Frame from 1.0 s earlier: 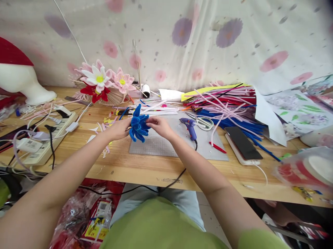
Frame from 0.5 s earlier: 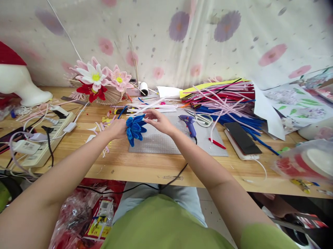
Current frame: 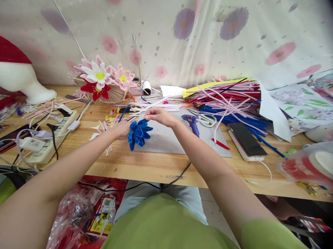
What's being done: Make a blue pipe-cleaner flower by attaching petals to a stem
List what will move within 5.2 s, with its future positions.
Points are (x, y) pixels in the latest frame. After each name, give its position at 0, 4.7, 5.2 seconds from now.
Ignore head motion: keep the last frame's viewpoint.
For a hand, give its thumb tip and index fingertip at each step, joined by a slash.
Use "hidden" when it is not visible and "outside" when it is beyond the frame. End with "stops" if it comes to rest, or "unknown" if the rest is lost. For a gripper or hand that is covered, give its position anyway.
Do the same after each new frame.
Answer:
blue pipe-cleaner flower: (139, 133) (135, 114) (136, 111)
right hand: (143, 118)/(147, 119) (144, 120)/(145, 125) (140, 119)/(141, 126)

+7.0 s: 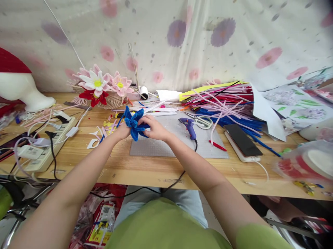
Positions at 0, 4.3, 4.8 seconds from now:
blue pipe-cleaner flower: (135, 123) (138, 127) (140, 130)
right hand: (145, 131)/(140, 127) (153, 122)/(145, 116) (150, 118)/(139, 118)

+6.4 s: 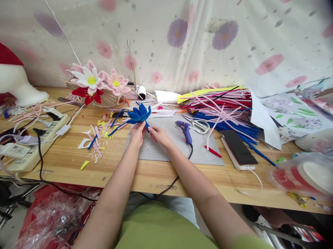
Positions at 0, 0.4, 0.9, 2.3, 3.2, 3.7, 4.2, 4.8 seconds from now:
blue pipe-cleaner flower: (139, 115) (140, 116) (143, 117) (143, 114) (135, 113) (147, 120) (145, 134) (147, 134)
left hand: (146, 121)/(145, 123) (147, 122)/(149, 124) (148, 122)/(149, 125) (149, 120)/(149, 122) (141, 117)/(143, 121) (141, 126)/(140, 125) (139, 133)/(141, 126) (141, 136)/(142, 133)
right hand: (147, 127)/(149, 133) (149, 127)/(150, 135) (146, 130)/(149, 134) (148, 127)/(147, 134) (149, 127)/(150, 133) (160, 123)/(162, 133) (154, 131)/(151, 128) (159, 125)/(155, 124)

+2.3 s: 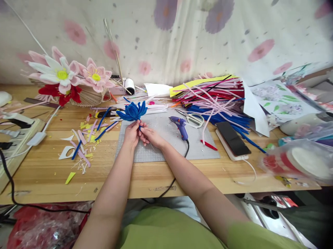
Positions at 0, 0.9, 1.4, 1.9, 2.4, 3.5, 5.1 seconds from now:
blue pipe-cleaner flower: (133, 113) (124, 112) (139, 120) (138, 135) (140, 135) (90, 113) hidden
left hand: (140, 118)/(141, 121) (131, 116)/(133, 120) (132, 126)/(130, 126) (130, 134)/(132, 127) (133, 138)/(134, 134) (105, 115)/(106, 119) unknown
right hand: (140, 127)/(140, 134) (141, 127)/(143, 133) (153, 122)/(156, 132) (147, 132)/(144, 128) (152, 125)/(147, 123) (148, 129)/(150, 132) (184, 139)/(190, 142)

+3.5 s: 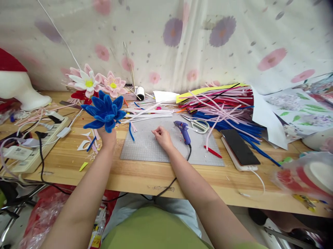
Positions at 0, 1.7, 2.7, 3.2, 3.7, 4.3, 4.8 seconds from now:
blue pipe-cleaner flower: (106, 113) hidden (134, 118) (134, 116) (135, 118) (135, 117) (132, 117)
purple hot glue gun: (184, 131) (184, 131) (189, 125) stops
right hand: (152, 131)/(155, 134) (185, 142)/(192, 146) (184, 129)/(190, 132) (202, 128)/(203, 124) (203, 115)/(201, 113) stops

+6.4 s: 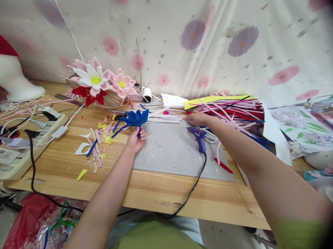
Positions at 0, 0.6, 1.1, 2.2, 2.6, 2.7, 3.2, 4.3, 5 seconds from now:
short orange pipe cleaner: (185, 118) (167, 123) (172, 137) (167, 139) stops
long pink pipe cleaner: hidden hidden hidden hidden (198, 118) (188, 120) (153, 166) (164, 121) hidden
right hand: (189, 121)/(186, 122) (157, 117)/(151, 110) (163, 131)/(159, 127) (202, 115)/(200, 116) (178, 114)/(175, 115) (171, 115)/(170, 117) (139, 125)/(142, 127) (192, 93)/(190, 94) (204, 110)/(204, 111)

